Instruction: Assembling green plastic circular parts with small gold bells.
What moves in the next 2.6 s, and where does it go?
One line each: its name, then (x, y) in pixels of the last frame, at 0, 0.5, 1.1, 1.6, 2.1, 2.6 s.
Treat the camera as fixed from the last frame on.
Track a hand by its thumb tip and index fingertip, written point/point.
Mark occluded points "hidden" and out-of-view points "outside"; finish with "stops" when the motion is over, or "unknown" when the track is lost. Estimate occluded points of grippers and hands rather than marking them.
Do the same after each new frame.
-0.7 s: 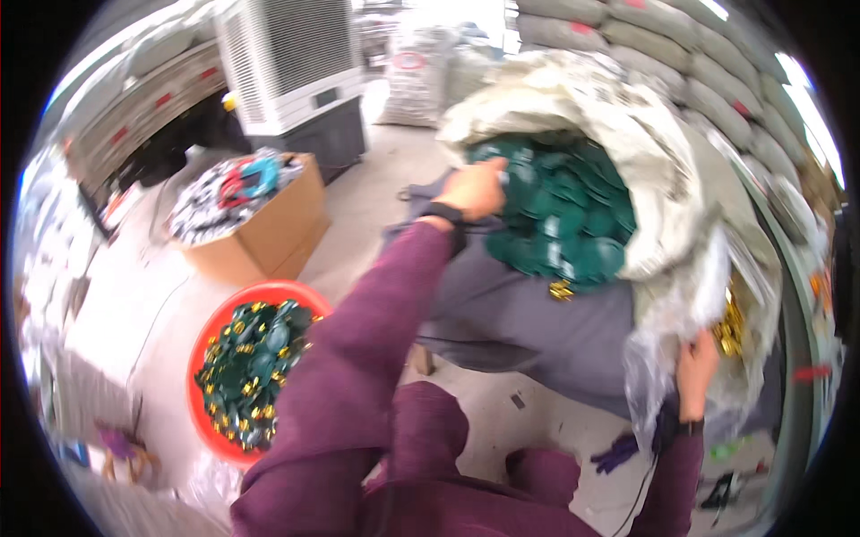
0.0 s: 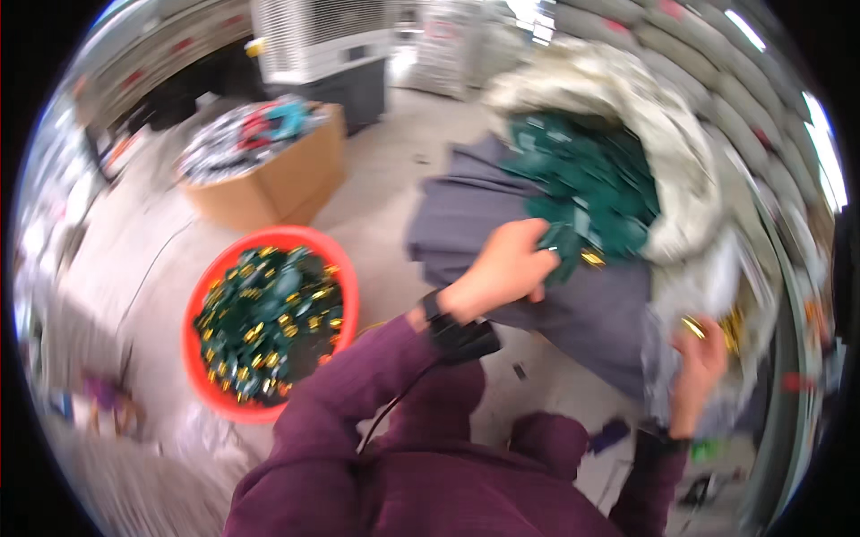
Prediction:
green plastic disc: (559, 251) (579, 346) (580, 341) (256, 235) hidden hidden
small gold bell: (693, 328) (601, 359) (593, 359) (266, 247) hidden hidden
left hand: (552, 259)/(552, 258) (574, 368)/(575, 358) (560, 380)/(575, 367) (249, 244)/(252, 231) (516, 196)/(522, 189) (537, 219)/(529, 200)
right hand: (689, 334)/(697, 317) (594, 366)/(601, 344) (581, 359)/(575, 350) (720, 333)/(725, 324) (707, 328)/(717, 325) (706, 338)/(713, 327)

